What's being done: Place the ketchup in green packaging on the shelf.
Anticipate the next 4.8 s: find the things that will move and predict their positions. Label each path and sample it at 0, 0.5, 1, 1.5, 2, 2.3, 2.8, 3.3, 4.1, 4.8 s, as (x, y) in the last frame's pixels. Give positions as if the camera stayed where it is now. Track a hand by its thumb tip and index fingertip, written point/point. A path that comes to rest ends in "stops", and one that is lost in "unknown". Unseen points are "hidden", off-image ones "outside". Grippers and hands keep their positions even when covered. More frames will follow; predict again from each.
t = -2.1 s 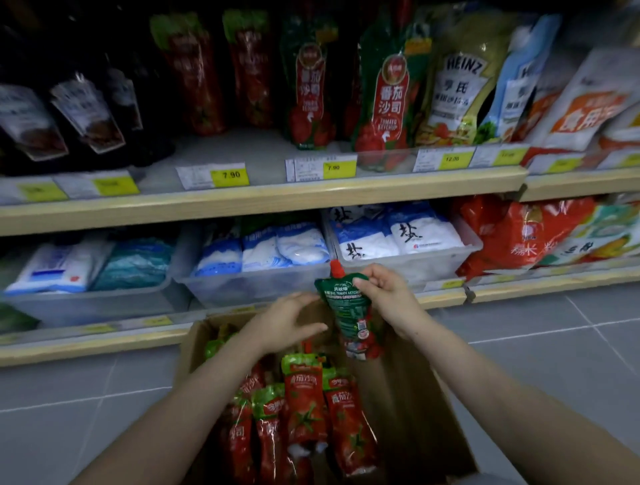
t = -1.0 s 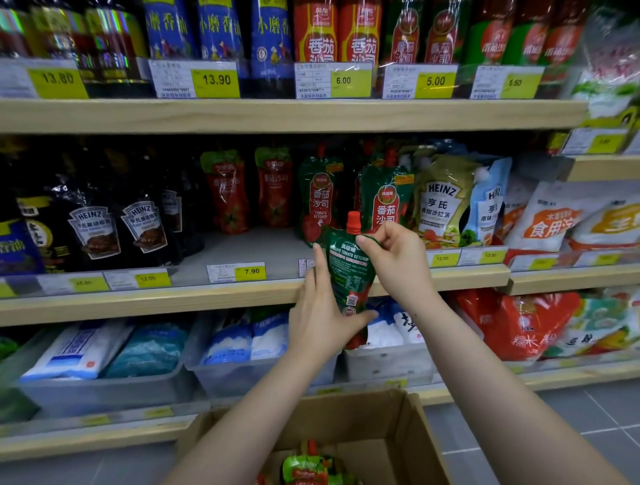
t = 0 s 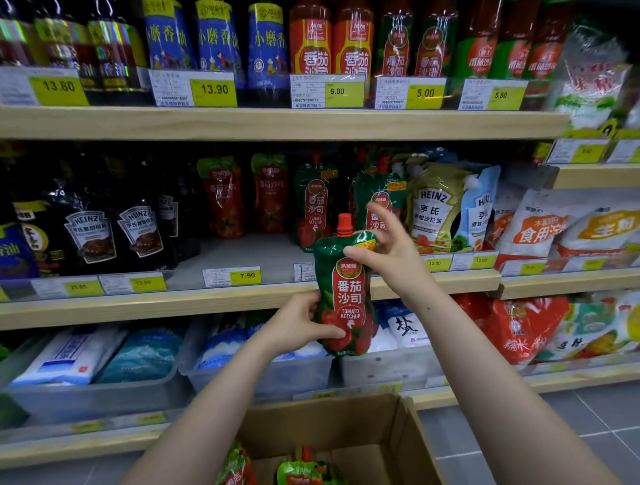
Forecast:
green ketchup pouch with red cap: (346, 292) (346, 291) (351, 300) (334, 227) (317, 217) (317, 215) (321, 212) (318, 206) stops
red ketchup pouch with light green top: (299, 474) (299, 474) (299, 474) (299, 474) (299, 474) (299, 474) (299, 474) (299, 474) (299, 474) outside
left hand: (345, 332)/(343, 305) (352, 329)/(342, 290) (355, 343)/(345, 304) (331, 266)/(324, 231) (321, 251)/(315, 228) (312, 249)/(297, 225) (301, 241)/(312, 237) (278, 259)/(279, 253) outside/(309, 466) outside/(309, 458)
right hand: (344, 246)/(357, 215) (344, 247)/(346, 247) (342, 246)/(349, 245) (335, 237)/(335, 223) (315, 219)/(330, 195) (320, 235)/(329, 218) (329, 236)/(324, 235) (321, 275)/(312, 260) (335, 483)/(324, 468) (317, 467)/(314, 453)

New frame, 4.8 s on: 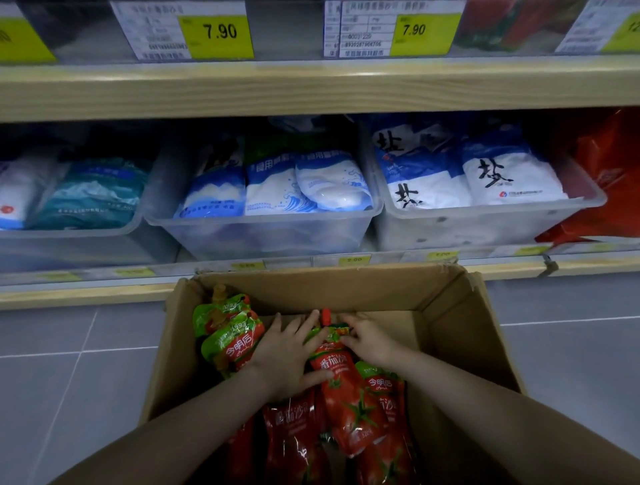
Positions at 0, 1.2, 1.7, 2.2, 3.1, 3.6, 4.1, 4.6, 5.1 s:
green ketchup pouch with red cap: (335, 338) (363, 289) (376, 290) (377, 270) (425, 85) outside outside outside outside
red ketchup pouch with light green top: (349, 394) (346, 411) stops
left hand: (334, 372)/(332, 322) (381, 326)/(375, 288) (403, 334)/(382, 288) (388, 334)/(369, 271) (423, 129)/(432, 55) outside outside outside (314, 254)/(308, 206)
right hand: (340, 330)/(336, 314) (399, 239)/(394, 240) (380, 232)/(381, 234) (390, 209)/(389, 207) (441, 55)/outside outside outside outside (382, 234)/(389, 199)

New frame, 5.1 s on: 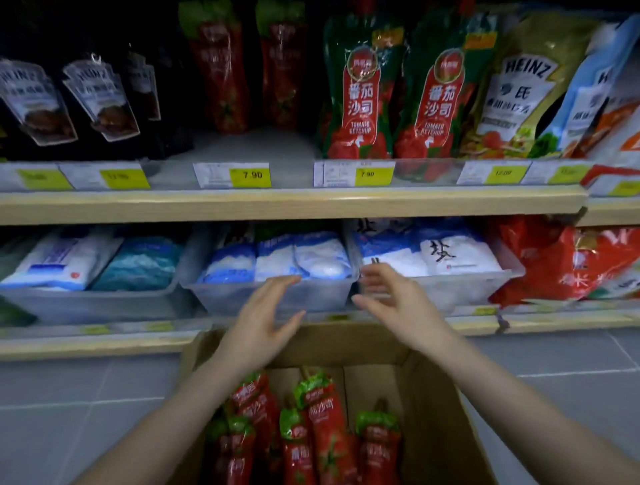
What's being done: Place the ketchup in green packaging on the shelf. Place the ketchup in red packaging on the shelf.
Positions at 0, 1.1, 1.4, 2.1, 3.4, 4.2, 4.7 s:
red ketchup pouch with light green top: (327, 428) (322, 423) (328, 390) (328, 392) (339, 386) (346, 363) (391, 195)
left hand: (305, 311)/(302, 276) (291, 402)/(286, 375) (327, 405)/(315, 361) (339, 414)/(331, 377) (343, 399)/(333, 333) (349, 377)/(323, 301) (352, 256)/(313, 161)
right hand: (353, 297)/(358, 272) (332, 396)/(335, 396) (343, 362)/(349, 367) (335, 332)/(337, 340) (351, 322)/(351, 325) (342, 334)/(343, 326) (341, 224)/(348, 194)

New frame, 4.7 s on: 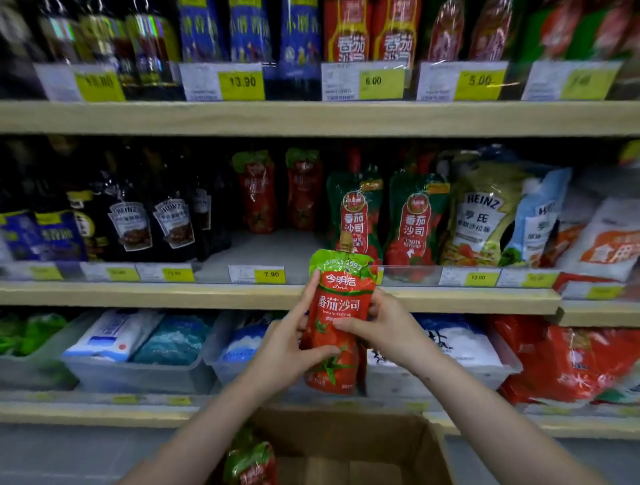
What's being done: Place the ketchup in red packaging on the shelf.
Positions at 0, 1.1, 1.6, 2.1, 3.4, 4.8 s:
red ketchup pouch with light green top: (338, 320) (215, 193) (225, 186) (234, 184) hidden (249, 163)
red ketchup pouch with light green top: hidden hidden hidden hidden outside (323, 355)
left hand: (340, 346)/(313, 271) (281, 251)/(269, 193) (275, 237)/(281, 201) (279, 236)/(287, 199) outside (335, 385)/(336, 356)
right hand: (331, 320)/(337, 297) (286, 225)/(304, 200) (292, 246)/(292, 227) (301, 234)/(296, 226) outside (333, 315)/(334, 313)

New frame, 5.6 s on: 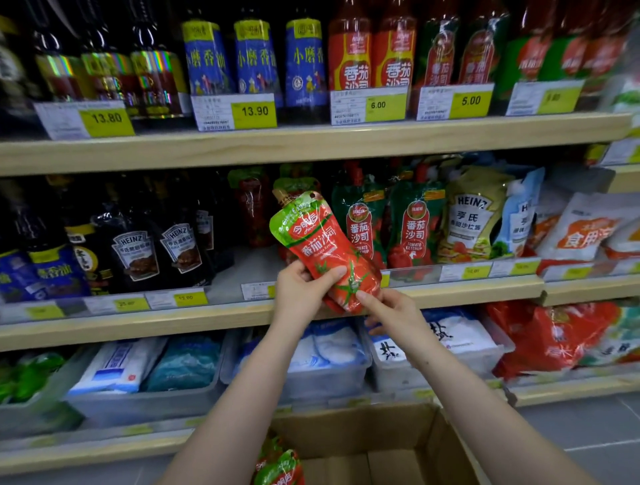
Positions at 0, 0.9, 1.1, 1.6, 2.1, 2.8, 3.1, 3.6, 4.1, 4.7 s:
red ketchup pouch with light green top: (326, 254) (334, 275) (309, 235) (303, 228) (302, 230) (302, 225) stops
red ketchup pouch with light green top: (282, 472) (282, 472) (282, 472) (282, 472) (282, 472) (282, 472) (282, 472) (282, 472) outside (296, 419)
left hand: (344, 269)/(329, 260) (343, 296)/(335, 276) (318, 260)/(310, 240) (304, 253)/(293, 231) (284, 261)/(290, 256) (284, 253)/(285, 251) (252, 323)/(255, 309) (247, 465)/(247, 424) (244, 463)/(247, 422) (293, 437)/(282, 394)
right hand: (357, 290)/(363, 303) (343, 280)/(340, 267) (320, 243)/(321, 227) (309, 244)/(316, 224) (320, 251)/(311, 253) (309, 251)/(305, 250) (295, 320)/(290, 313) (284, 460)/(287, 446) (290, 467)/(292, 476) (304, 381)/(310, 388)

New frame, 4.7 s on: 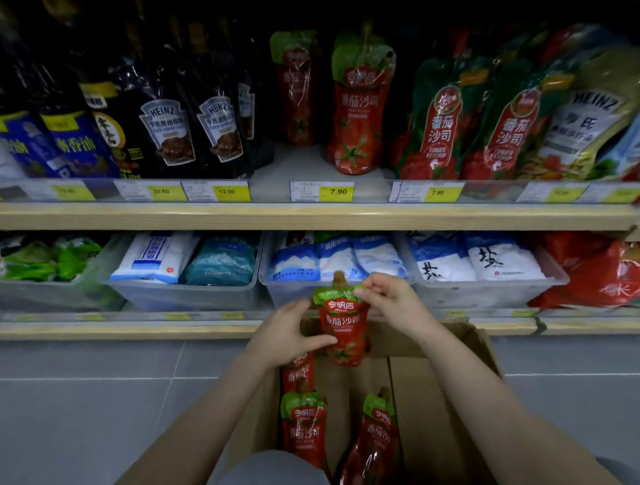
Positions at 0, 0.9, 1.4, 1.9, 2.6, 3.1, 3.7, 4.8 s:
red ketchup pouch with light green top: (343, 324) (387, 300) (379, 282) (409, 112) (375, 114) (371, 112) (375, 116) (362, 147)
left hand: (339, 339)/(323, 300) (392, 321)/(378, 287) (375, 313)/(365, 282) (394, 172)/(390, 131) (374, 155)/(366, 143) (372, 157)/(356, 138) (369, 157)/(357, 130) (388, 163)/(377, 159)
right hand: (353, 291)/(360, 298) (387, 242)/(391, 246) (379, 259)/(381, 232) (398, 131)/(406, 102) (374, 112)/(372, 118) (376, 124)/(380, 120) (381, 141)/(379, 126) (382, 190)/(366, 154)

